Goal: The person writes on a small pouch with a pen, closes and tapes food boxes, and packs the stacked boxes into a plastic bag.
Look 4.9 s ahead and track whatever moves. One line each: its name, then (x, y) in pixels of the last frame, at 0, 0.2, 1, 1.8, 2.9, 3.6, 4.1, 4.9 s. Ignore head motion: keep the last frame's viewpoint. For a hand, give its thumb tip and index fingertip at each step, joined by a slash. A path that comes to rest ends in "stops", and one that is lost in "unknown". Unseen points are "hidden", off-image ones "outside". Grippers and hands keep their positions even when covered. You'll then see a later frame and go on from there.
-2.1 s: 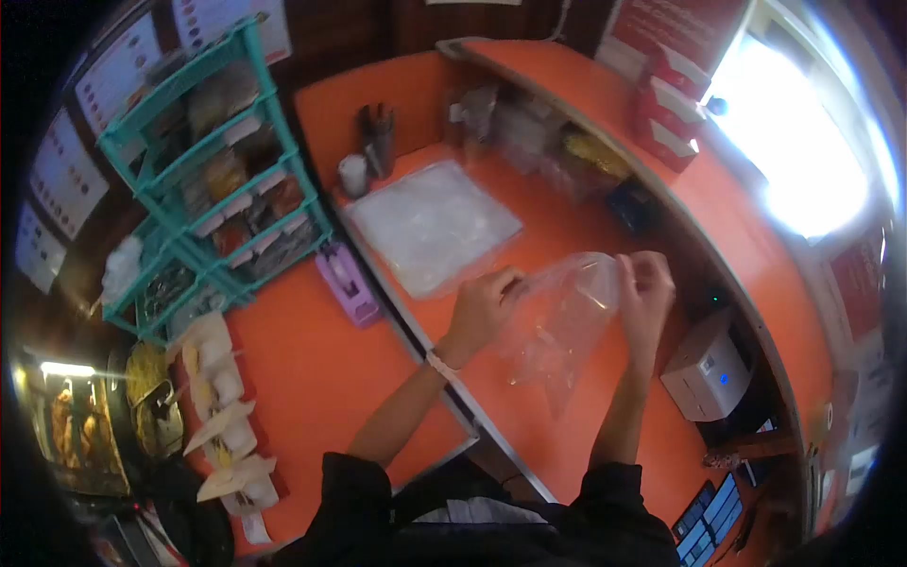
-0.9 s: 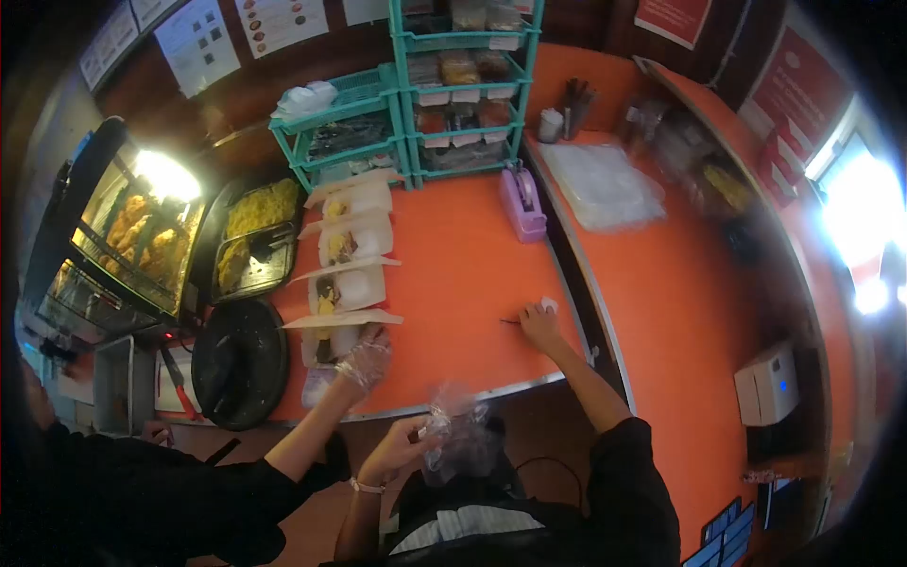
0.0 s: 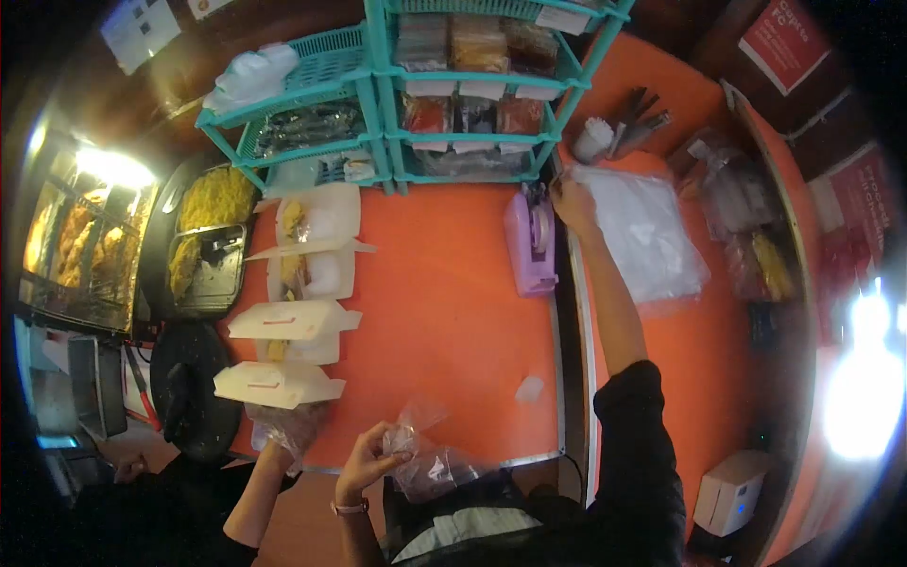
clear plastic bag: (429, 456) (422, 463) (352, 562) outside (484, 459) (451, 428) (299, 463) (299, 463)
red and white food box: (283, 395) (283, 395) (283, 395) (283, 395) (283, 395) (283, 395) (283, 398) (308, 408)
left hand: (410, 454)/(404, 432) (402, 470)/(396, 446) (397, 523)/(394, 509) outside/(354, 559) (392, 425)/(404, 409) (335, 442)/(302, 435) (230, 398)/(233, 379) (316, 370)/(324, 360)
right hand: (554, 183)/(564, 173) (542, 276)/(556, 263) (465, 507)/(468, 493) (542, 538)/(527, 541) (576, 403)/(571, 393) (476, 428)/(485, 396) (320, 400)/(299, 376) (317, 445)/(299, 398)

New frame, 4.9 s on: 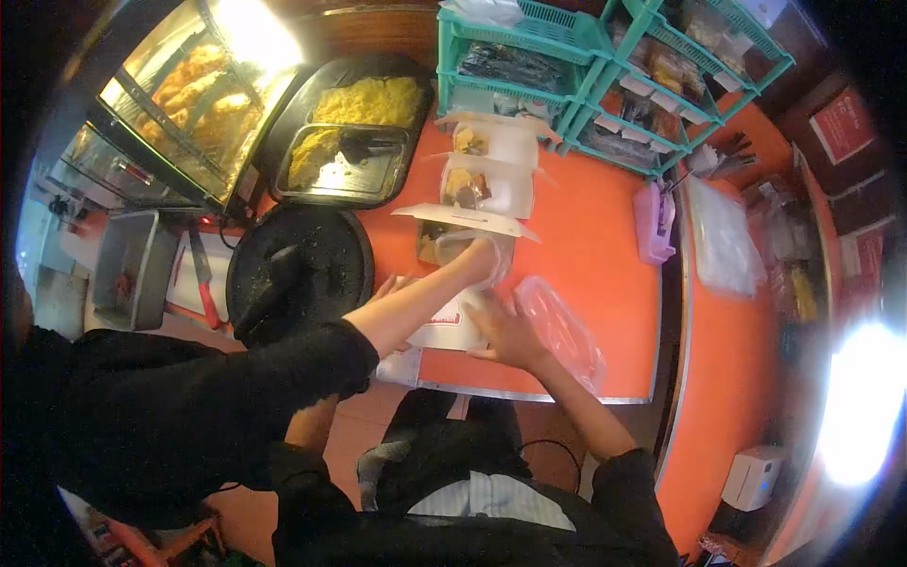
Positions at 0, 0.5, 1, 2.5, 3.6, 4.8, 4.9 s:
red and white food box: (448, 319) (448, 310) (442, 311) (445, 304) (440, 309) (444, 299) (443, 300)
left hand: (480, 278)/(491, 269) (468, 276)/(491, 271) (411, 341)/(448, 313) (418, 338)/(455, 307) (439, 345)/(458, 314) (433, 322)/(452, 302) (430, 318)/(433, 284)
right hand: (475, 350)/(475, 296) (472, 349)/(449, 320) (473, 351)/(457, 314) (488, 340)/(496, 318) (483, 347)/(469, 327) (479, 337)/(459, 292) (481, 338)/(457, 297)

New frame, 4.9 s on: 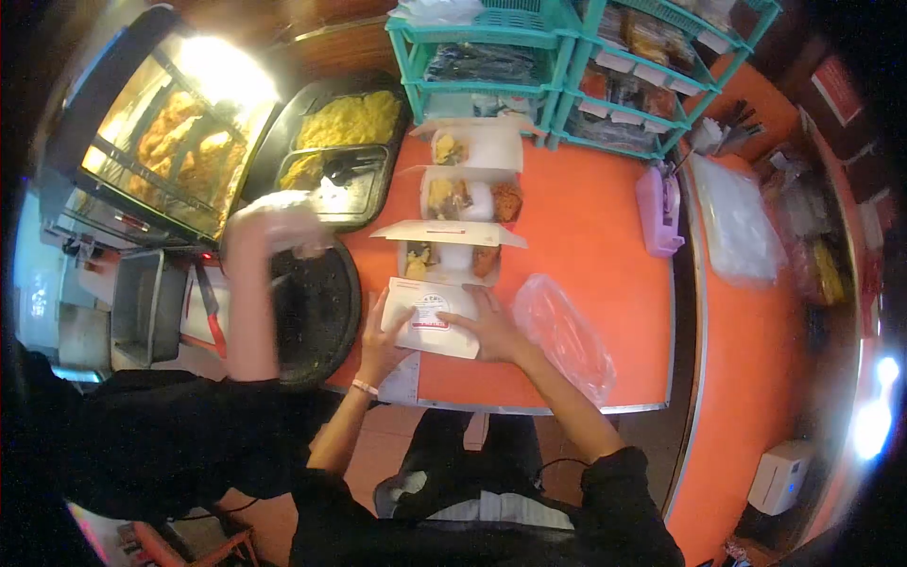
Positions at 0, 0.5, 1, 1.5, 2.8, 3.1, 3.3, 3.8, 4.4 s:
red and white food box: (432, 318) (445, 311) (447, 311) (445, 340) (486, 336) (487, 338) (488, 332) (493, 329) (493, 313)
left hand: (416, 338)/(413, 305) (404, 334)/(423, 307) (400, 334)/(430, 317) (408, 353)/(418, 338) (464, 357)/(482, 319) (465, 358)/(482, 320) (465, 354)/(484, 315) (469, 356)/(487, 323) (475, 344)/(485, 311)
right hand: (472, 354)/(441, 316) (475, 357)/(446, 327) (480, 354)/(456, 324) (477, 373)/(487, 338) (513, 362)/(523, 317) (519, 332)/(515, 316) (528, 329)/(520, 316) (659, 240)/(677, 236) (679, 236)/(678, 240)

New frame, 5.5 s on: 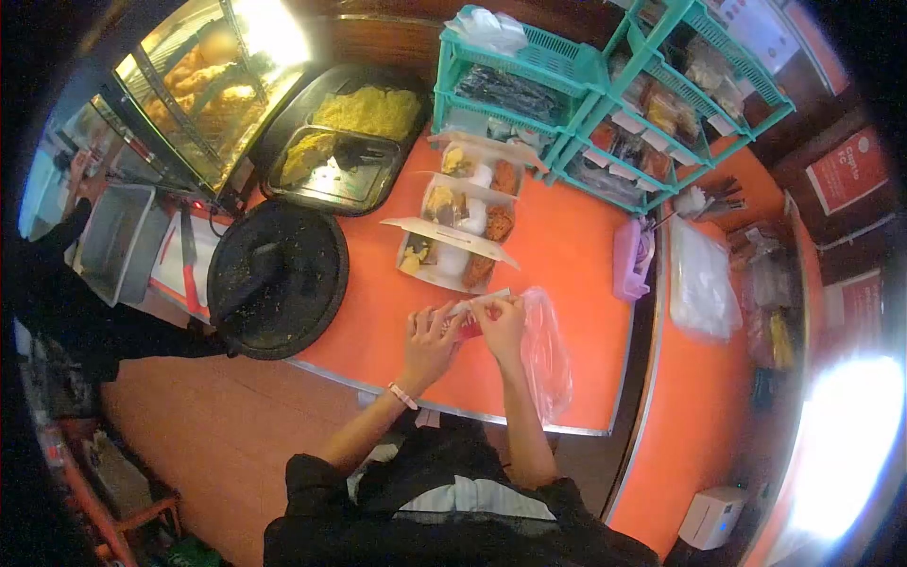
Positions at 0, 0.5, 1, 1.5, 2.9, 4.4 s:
red and white food box: (469, 318) (471, 317) (448, 328) (412, 330) stops
left hand: (457, 341)/(463, 312) (458, 339)/(460, 306) (431, 349)/(448, 331) (398, 229)/(399, 199) (412, 298)/(448, 262) (436, 278)/(462, 237)
right hand: (474, 306)/(482, 307) (471, 311)/(489, 315) (501, 336)/(518, 321) (499, 265)/(498, 240) (470, 300)/(453, 273) (479, 285)/(485, 244)

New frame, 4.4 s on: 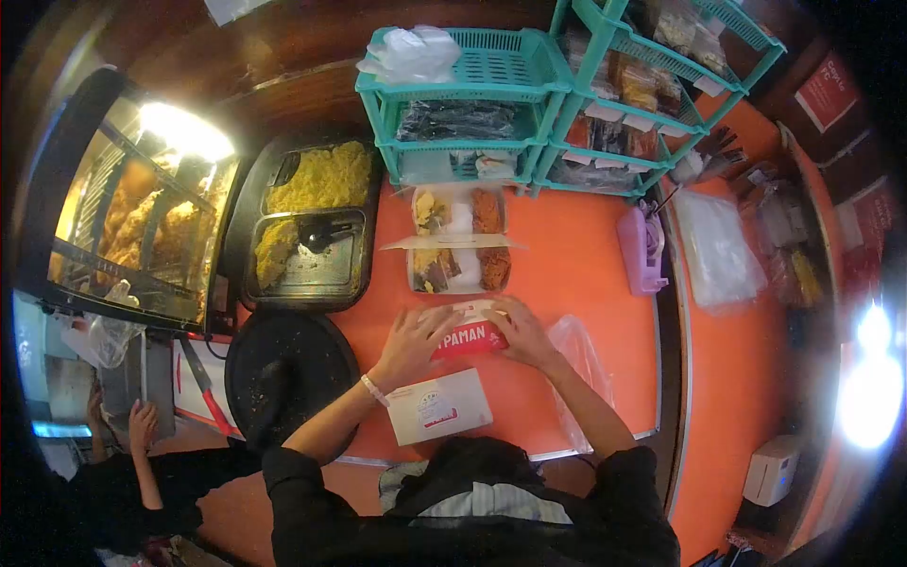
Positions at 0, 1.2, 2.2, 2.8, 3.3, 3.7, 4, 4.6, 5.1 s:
red and white food box: (461, 330) (459, 312) (482, 318) (486, 314) (485, 333) (491, 330) (490, 331) (479, 338) (479, 338)
left hand: (445, 359)/(459, 314) (440, 332)/(455, 299) (473, 349)/(476, 318) (478, 349)/(473, 312) (470, 357)/(487, 337) (472, 356)/(477, 310) (473, 357)/(486, 332) (405, 271)/(419, 240) (424, 277)/(415, 245)
right hand: (491, 346)/(484, 307) (664, 268)/(673, 268) (526, 310)/(529, 309) (486, 318)/(505, 322) (540, 303)/(564, 284) (503, 337)/(528, 305) (507, 361)/(538, 329) (511, 258)/(501, 231) (487, 276)/(497, 242)

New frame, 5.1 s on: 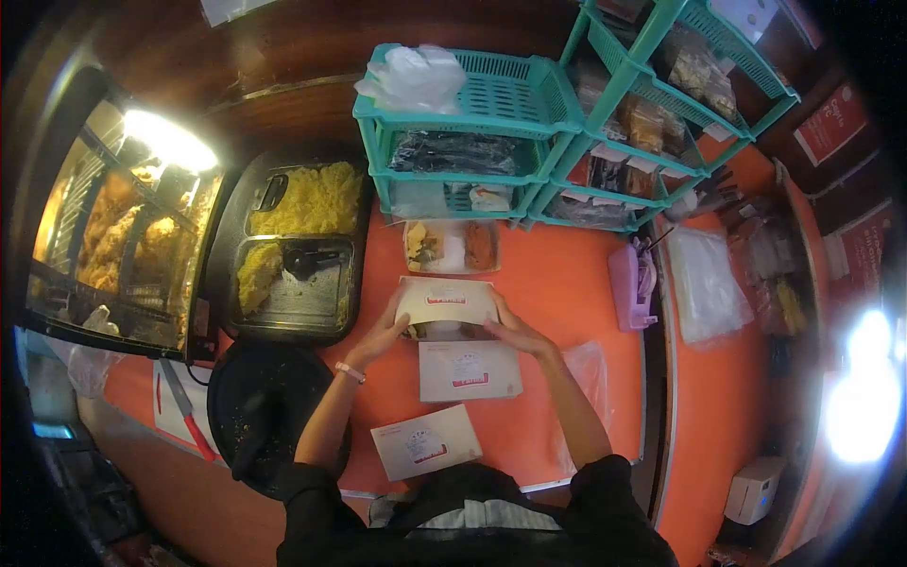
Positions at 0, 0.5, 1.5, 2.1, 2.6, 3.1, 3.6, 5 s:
red and white food box: (448, 308) (447, 310) (444, 317) (446, 303) (466, 311) (470, 370) stops
left hand: (416, 317)/(406, 282) (420, 320)/(408, 283) (421, 359)/(441, 305) (412, 331)/(446, 286) (421, 344)/(463, 286) (446, 417)/(454, 370) (440, 414)/(481, 388) (461, 412)/(491, 375)
right hand: (481, 319)/(491, 282) (480, 313)/(494, 286) (486, 341)/(458, 300) (482, 332)/(468, 281) (504, 334)/(499, 279) (517, 410)/(511, 360) (518, 408)/(503, 397) (505, 407)/(490, 395)

